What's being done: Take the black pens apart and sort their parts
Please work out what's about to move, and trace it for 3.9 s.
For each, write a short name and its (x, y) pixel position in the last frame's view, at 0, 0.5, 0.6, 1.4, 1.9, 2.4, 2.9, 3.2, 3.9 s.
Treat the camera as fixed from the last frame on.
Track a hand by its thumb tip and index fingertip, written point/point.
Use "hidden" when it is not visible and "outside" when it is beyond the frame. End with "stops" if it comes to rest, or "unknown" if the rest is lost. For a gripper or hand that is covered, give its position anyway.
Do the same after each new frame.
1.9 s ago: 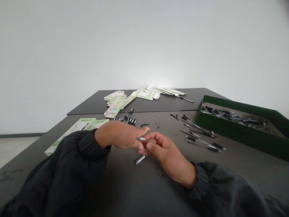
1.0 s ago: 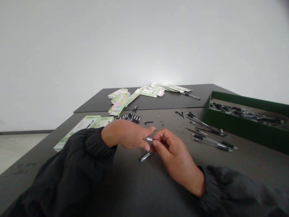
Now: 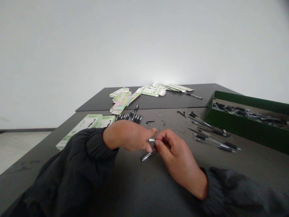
left hand: (149, 151)/(153, 137) (148, 151)/(153, 139) (148, 151)/(154, 141) (146, 151)/(153, 144) (147, 151)/(153, 145) (146, 151)/(151, 142) (146, 152)/(150, 145) stops

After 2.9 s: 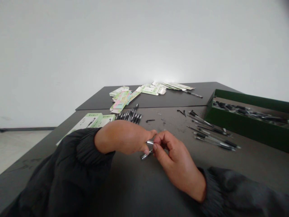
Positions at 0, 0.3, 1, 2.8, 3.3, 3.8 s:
right hand: (156, 145)/(156, 148) (155, 145)/(156, 148) (157, 145)/(157, 148) (156, 145)/(156, 148) (151, 141)/(152, 150) (152, 143)/(153, 147)

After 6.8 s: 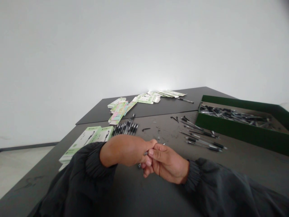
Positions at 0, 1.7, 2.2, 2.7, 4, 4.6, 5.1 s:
small clear pen cap: (146, 153) (140, 147) (140, 147) (138, 147) (139, 139) (139, 140) (142, 143)
left hand: (149, 161)/(155, 149) (134, 153)/(147, 142) (130, 154)/(146, 146) (132, 152)/(146, 146) (138, 146)/(146, 142) (138, 148)/(146, 142) (139, 151)/(139, 153)

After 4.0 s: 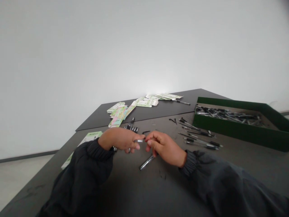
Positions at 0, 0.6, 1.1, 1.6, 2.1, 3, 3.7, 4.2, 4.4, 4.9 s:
small clear pen cap: (139, 141) (140, 142) (142, 145) (143, 146) (147, 144) (168, 122) (162, 129) (157, 131) (155, 133) (145, 130)
left hand: (138, 148)/(146, 144) (139, 150)/(146, 144) (140, 152)/(140, 155) (142, 154)/(143, 154) (144, 154)/(145, 155) (146, 158)/(151, 143) (144, 161)/(150, 151) (146, 158)/(151, 148) (145, 158)/(150, 150) (145, 162)/(154, 149)
right hand: (148, 141)/(146, 141) (152, 132)/(151, 137) (143, 140)/(146, 141) (143, 149)/(145, 144) (147, 147)/(145, 146) (169, 123)/(168, 123) (163, 128)/(164, 126) (157, 127)/(159, 127) (155, 128)/(158, 129) (147, 123)/(150, 127)

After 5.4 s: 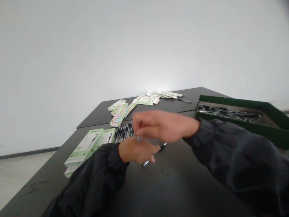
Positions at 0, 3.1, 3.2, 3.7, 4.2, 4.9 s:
small clear pen cap: (139, 138) (142, 131) (158, 108) (160, 121) (158, 123) (155, 126)
left hand: (148, 160)/(157, 152) (142, 155)/(154, 153) (140, 158)/(154, 150) (144, 157)/(152, 152) (146, 157)/(151, 153) (144, 153)/(150, 145)
right hand: (141, 126)/(146, 128) (141, 120)/(146, 126) (155, 103)/(156, 112) (159, 115)/(159, 121) (159, 119)/(164, 122) (157, 125)/(157, 124)

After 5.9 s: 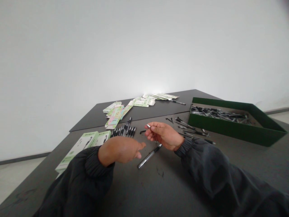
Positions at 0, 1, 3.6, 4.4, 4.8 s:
small clear pen cap: (149, 126) hidden (137, 145) stops
left hand: (139, 155)/(144, 150) (145, 154)/(146, 133) (137, 154)/(143, 144) (138, 156)/(141, 149) (137, 154)/(140, 150)
right hand: (150, 127)/(147, 128) (139, 142)/(142, 146) (142, 147)/(142, 144) (142, 148)/(140, 145) (143, 148)/(140, 146)

